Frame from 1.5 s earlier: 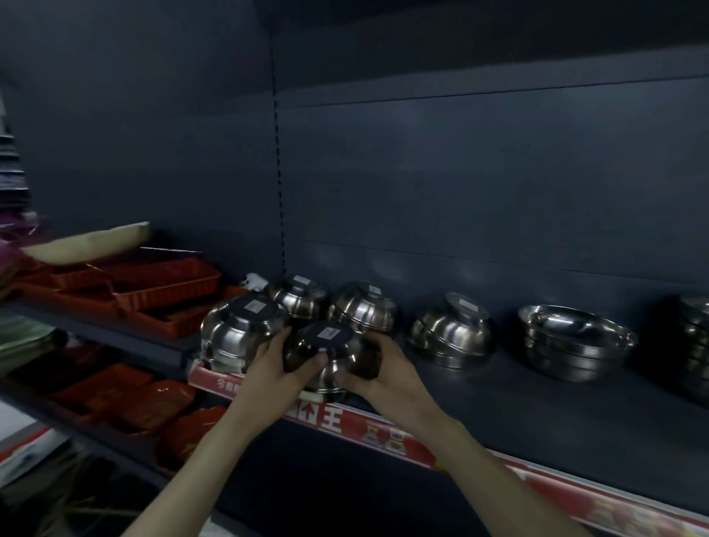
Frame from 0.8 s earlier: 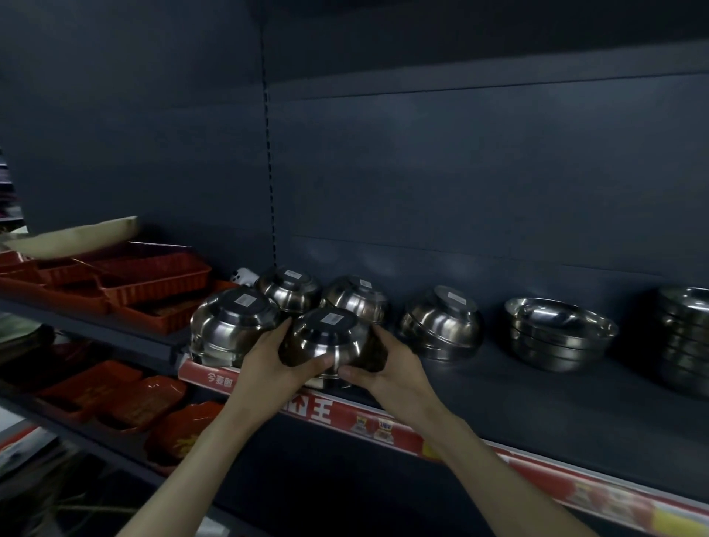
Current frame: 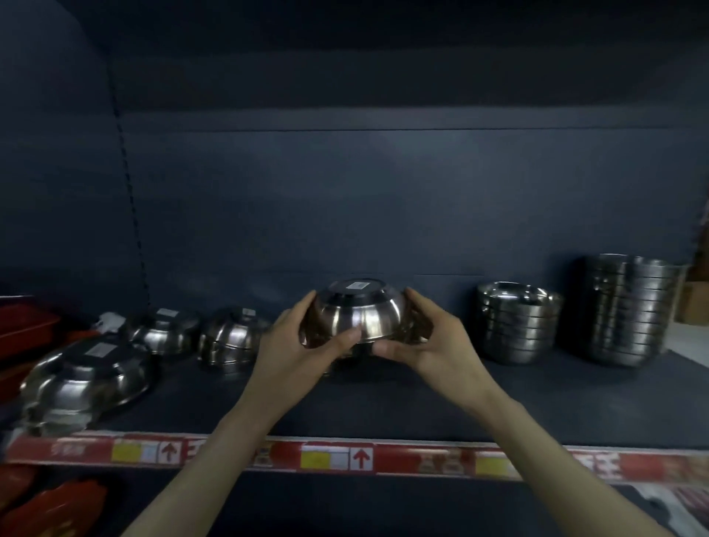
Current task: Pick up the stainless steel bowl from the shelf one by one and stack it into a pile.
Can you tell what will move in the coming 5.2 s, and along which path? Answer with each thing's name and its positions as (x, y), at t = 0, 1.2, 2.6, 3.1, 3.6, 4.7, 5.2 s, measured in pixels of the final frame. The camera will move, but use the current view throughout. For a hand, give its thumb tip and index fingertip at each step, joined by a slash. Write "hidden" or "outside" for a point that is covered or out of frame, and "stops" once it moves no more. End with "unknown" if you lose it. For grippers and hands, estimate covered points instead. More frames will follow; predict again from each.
stainless steel bowl: (359, 312) (455, 312) (426, 312) (418, 291) (415, 311) stops
left hand: (360, 333)/(325, 290) (426, 365)/(421, 280) (410, 318)/(388, 293) (395, 299)/(380, 271) (393, 314)/(373, 291) (396, 325)/(382, 308) (379, 329)/(383, 310)
right hand: (373, 353)/(388, 301) (518, 276)/(485, 309) (457, 312)/(466, 312) (445, 303)/(456, 280) (437, 321)/(445, 298) (435, 326)/(453, 311) (437, 331)/(438, 319)

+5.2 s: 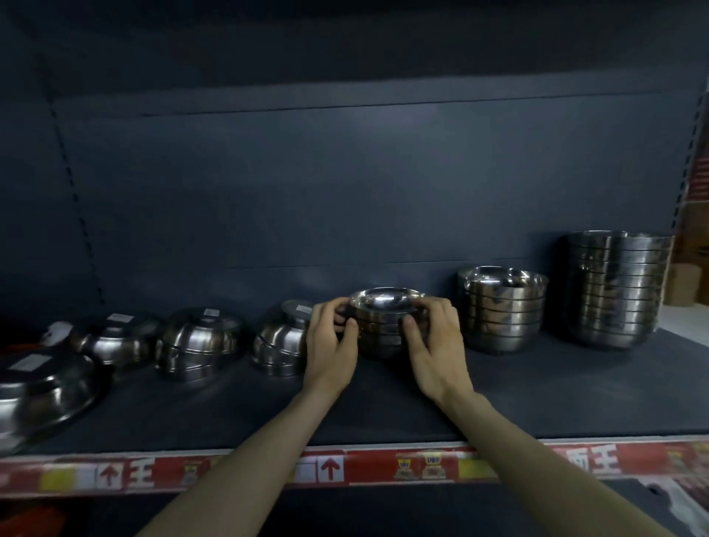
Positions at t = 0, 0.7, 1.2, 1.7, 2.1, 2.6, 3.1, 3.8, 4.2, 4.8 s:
stainless steel bowl: (42, 390) (42, 390) (51, 382) (66, 383) (61, 384) (77, 358) (206, 325) (375, 309) (396, 302) (420, 282)
left hand: (349, 320)/(353, 299) (71, 379)/(70, 352) outside outside outside (5, 428)/(3, 355) (155, 398)/(147, 340) (389, 407)/(362, 313) (411, 371)/(378, 287) (373, 395)/(325, 236)
right hand: (411, 318)/(413, 306) (158, 370)/(176, 342) (45, 406)/(87, 366) (7, 420)/(69, 366) (5, 422)/(70, 364) (18, 398)/(42, 353) (157, 375)/(191, 322) (400, 381)/(411, 317) (432, 360)/(436, 318) (526, 211)/(454, 280)

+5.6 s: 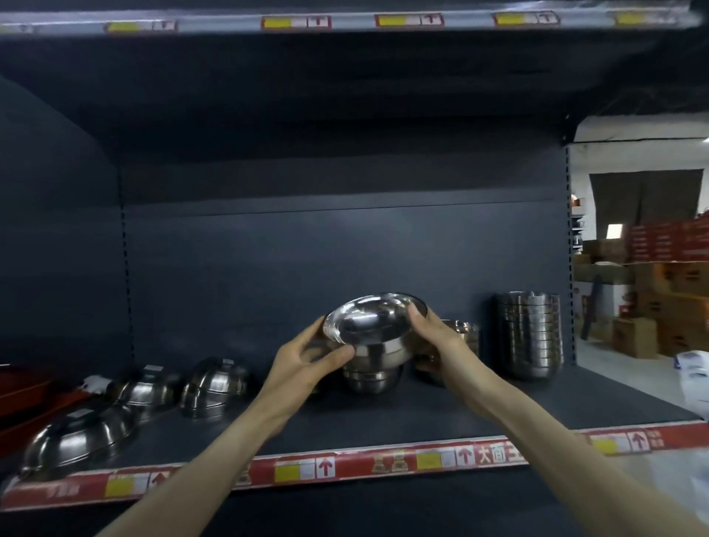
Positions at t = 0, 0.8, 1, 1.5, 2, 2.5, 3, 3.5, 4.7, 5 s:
stainless steel bowl: (376, 330) (372, 316) (368, 323) (368, 344) stops
stainless steel bowl: (81, 438) (81, 438) (81, 438) (81, 438) (81, 438) (81, 438) (81, 438) (96, 436) (93, 426) (134, 397)
left hand: (356, 352)/(344, 314) (349, 318)/(352, 306) (355, 330)/(352, 313) (361, 350)/(356, 334) (360, 354)/(354, 340) (341, 371)/(342, 358) (251, 404)/(255, 382) (125, 416)/(105, 400) (120, 415)/(83, 401) (153, 390)/(111, 376)
right hand: (405, 308)/(392, 303) (385, 313)/(391, 299) (377, 327)/(387, 306) (380, 348)/(384, 329) (378, 350)/(388, 335) (383, 362)/(389, 354) (274, 404)/(274, 383) (140, 435)/(151, 401) (95, 441)/(127, 398) (128, 419)/(157, 381)

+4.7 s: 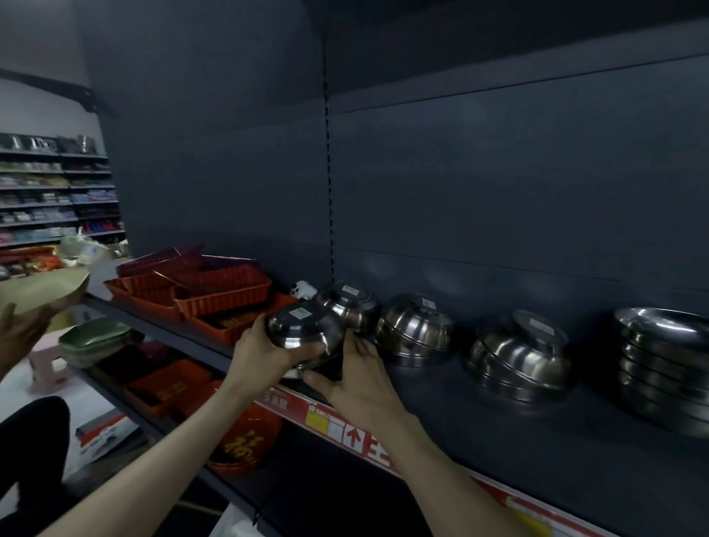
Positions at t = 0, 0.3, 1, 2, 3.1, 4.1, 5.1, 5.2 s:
stainless steel bowl: (305, 332) (336, 316) (527, 311) outside outside outside outside outside
left hand: (325, 351)/(294, 321) (359, 340)/(317, 302) (581, 357)/(542, 274) outside outside outside outside/(664, 305) outside/(670, 308)
right hand: (303, 373)/(331, 327) (332, 363)/(360, 320) (593, 360)/(602, 316) outside outside outside outside outside

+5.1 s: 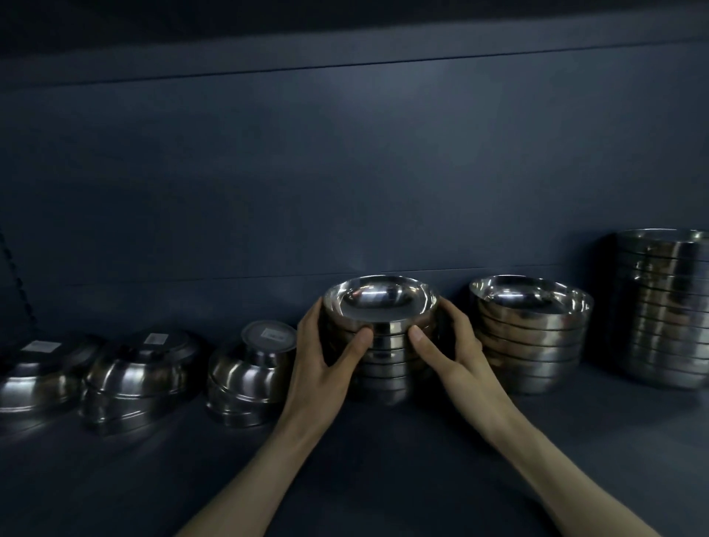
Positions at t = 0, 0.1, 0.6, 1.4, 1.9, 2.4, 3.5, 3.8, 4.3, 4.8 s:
stainless steel bowl: (380, 307) (380, 310) (379, 310) (374, 321) stops
stainless steel bowl: (255, 363) (255, 363) (255, 363) (255, 363) (268, 359) (265, 359) (260, 341) (252, 341) (239, 321) (321, 277)
left hand: (369, 332)/(339, 292) (370, 335)/(340, 295) (364, 339)/(335, 300) (336, 375)/(322, 332) (246, 383)/(236, 333) (252, 395)/(212, 336) (249, 399)/(205, 343) (239, 393)/(196, 337) (190, 381)/(156, 334) (245, 339)/(234, 293)
right hand: (414, 329)/(433, 288) (415, 329)/(430, 293) (411, 343)/(432, 299) (411, 353)/(435, 351) (309, 416)/(311, 397) (255, 411)/(289, 377) (240, 388)/(269, 331) (247, 378)/(284, 316) (225, 365)/(275, 293) (349, 319)/(389, 248)

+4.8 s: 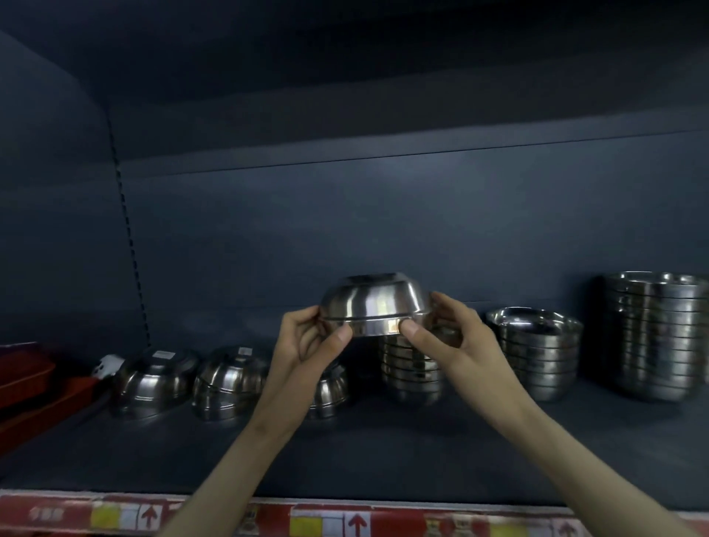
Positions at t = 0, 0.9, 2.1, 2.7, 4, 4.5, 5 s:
stainless steel bowl: (376, 306) (442, 303) (432, 307) (419, 297) (418, 321) stops
left hand: (345, 339)/(330, 313) (418, 378)/(380, 287) (417, 327)/(395, 288) (405, 312)/(391, 284) (406, 342)/(389, 316) (410, 339)/(394, 316) (357, 359)/(361, 345)
right hand: (410, 327)/(428, 286) (505, 301)/(477, 315) (467, 311)/(460, 286) (440, 300)/(442, 282) (439, 334)/(449, 314) (435, 339)/(447, 321) (423, 368)/(420, 361)

